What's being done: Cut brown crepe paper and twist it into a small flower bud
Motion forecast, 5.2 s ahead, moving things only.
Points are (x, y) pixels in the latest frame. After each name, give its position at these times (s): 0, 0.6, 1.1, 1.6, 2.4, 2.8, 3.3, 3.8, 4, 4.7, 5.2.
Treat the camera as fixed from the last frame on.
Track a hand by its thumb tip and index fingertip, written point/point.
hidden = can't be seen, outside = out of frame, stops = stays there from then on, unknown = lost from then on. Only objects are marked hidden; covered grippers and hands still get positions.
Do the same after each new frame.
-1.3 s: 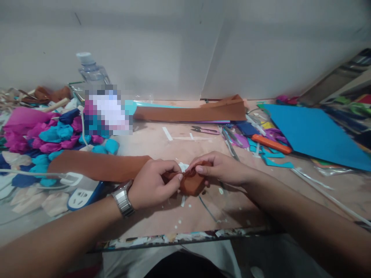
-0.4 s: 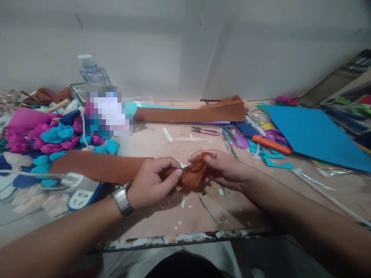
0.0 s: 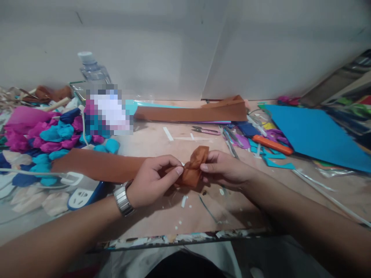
left hand: (183, 167)/(181, 174) (185, 168)/(183, 173) (185, 168)/(184, 173) (184, 168)/(184, 171) (188, 178)/(190, 182) (189, 179)/(185, 187) (189, 181)/(188, 186) (181, 176)/(182, 181) (176, 171)/(177, 177) (188, 183)/(182, 192) (181, 183)/(190, 186)
right hand: (200, 168)/(195, 169) (199, 169)/(193, 173) (200, 157)/(195, 167) (204, 144)/(203, 145) (193, 179)/(194, 179) (193, 177)/(193, 178) (193, 181)/(194, 183) (197, 178)/(198, 183) (200, 173)/(201, 178) (195, 178)/(193, 180) (195, 177)/(189, 181)

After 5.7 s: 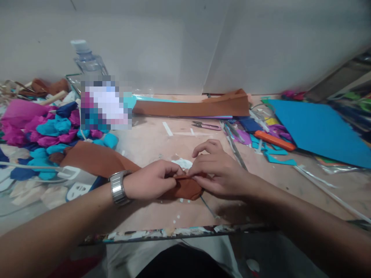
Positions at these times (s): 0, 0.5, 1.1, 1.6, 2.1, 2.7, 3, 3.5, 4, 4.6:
left hand: (174, 186)/(180, 188) (184, 191)/(183, 192) (186, 181)/(184, 188) (188, 187)/(182, 191) (190, 180)/(182, 189) (187, 178)/(178, 186) (186, 176)/(181, 185) (179, 174)/(180, 179) (182, 175)/(182, 177) (185, 178)/(183, 184)

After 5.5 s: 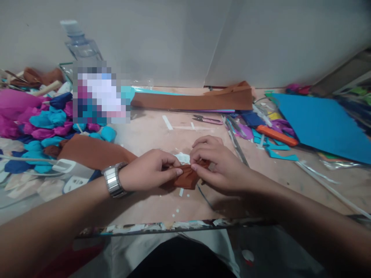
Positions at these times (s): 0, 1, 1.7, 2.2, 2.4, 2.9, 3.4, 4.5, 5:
brown crepe paper strip: (116, 156) (116, 156) (118, 154) (115, 151) (106, 151) (130, 146) (130, 154) (108, 157) (99, 157)
left hand: (183, 173)/(173, 181) (177, 194)/(170, 192) (180, 197)/(179, 195) (171, 179)/(172, 175) (168, 177)/(168, 170) (125, 158)/(117, 158) unknown
right hand: (193, 165)/(195, 169) (187, 177)/(188, 181) (193, 168)/(196, 171) (204, 152)/(206, 155) (214, 140)/(216, 144) (235, 119)/(237, 125) (208, 139)/(210, 145) (191, 160)/(193, 162) (199, 153)/(200, 155)

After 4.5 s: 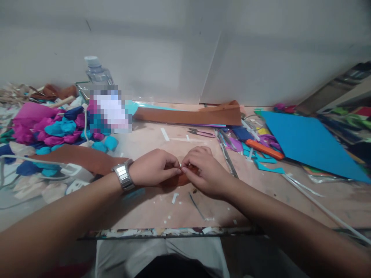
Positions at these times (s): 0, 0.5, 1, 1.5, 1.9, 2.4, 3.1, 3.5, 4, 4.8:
brown crepe paper strip: (110, 163) (103, 163) (133, 173) (96, 161) (106, 165) (102, 167) (108, 166) stops
left hand: (182, 171)/(174, 177) (174, 161)/(169, 169) (160, 149)/(156, 155) (173, 168)/(173, 165) (180, 174)/(173, 180) (180, 174)/(164, 180) (183, 173)/(173, 181) (170, 172)/(175, 177) (166, 174)/(174, 177) (178, 169)/(173, 176)
right hand: (183, 169)/(185, 170) (191, 162)/(191, 164) (198, 152)/(199, 156) (190, 162)/(190, 165) (185, 170)/(186, 172) (187, 170)/(187, 173) (185, 169)/(184, 171) (185, 169)/(181, 169) (185, 169)/(179, 171) (183, 168)/(182, 169)

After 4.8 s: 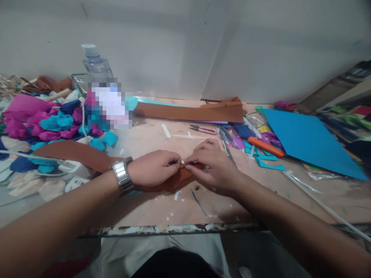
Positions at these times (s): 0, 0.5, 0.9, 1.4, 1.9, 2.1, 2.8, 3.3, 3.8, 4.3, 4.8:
brown crepe paper strip: (107, 164) (109, 163) (110, 162) (111, 161) (112, 161) (117, 161) (119, 159) (116, 158) (117, 157) (120, 158) (123, 159)
left hand: (181, 166)/(175, 173) (185, 166)/(178, 174) (187, 166)/(178, 174) (188, 163)/(182, 171) (188, 163)/(183, 171) (188, 164)/(183, 171) (185, 163)/(182, 170) (189, 163)/(182, 172) (189, 164)/(181, 173) (185, 163)/(183, 169) (185, 165)/(181, 169)
right hand: (187, 166)/(185, 166) (187, 167)/(185, 167) (188, 166)/(186, 167) (190, 162)/(188, 162) (190, 163)/(189, 165) (191, 163)/(191, 165) (191, 163)/(190, 164) (190, 163)/(188, 165) (191, 163)/(190, 165) (192, 163)/(192, 165) (194, 164)/(193, 168)

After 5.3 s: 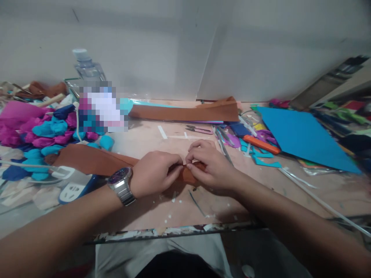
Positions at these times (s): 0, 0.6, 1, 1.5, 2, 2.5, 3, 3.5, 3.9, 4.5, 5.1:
brown crepe paper strip: (116, 162) (109, 160) (107, 155) (97, 157) (102, 152) (106, 157) (109, 160) (110, 161) (110, 163) (102, 165) (103, 165)
left hand: (181, 167)/(179, 172) (171, 165)/(173, 167) (161, 157)/(166, 159) (158, 148)/(161, 149) (163, 150)/(165, 149) (179, 166)/(176, 170) (182, 170)/(174, 179) stops
right hand: (189, 165)/(189, 168) (193, 161)/(193, 163) (197, 153)/(197, 155) (200, 147)/(201, 150) (198, 149)/(197, 151) (190, 163)/(190, 165) (186, 168)/(188, 170) (186, 170)/(188, 173) (185, 169)/(186, 172) (186, 166)/(185, 168) (184, 168)/(182, 168)

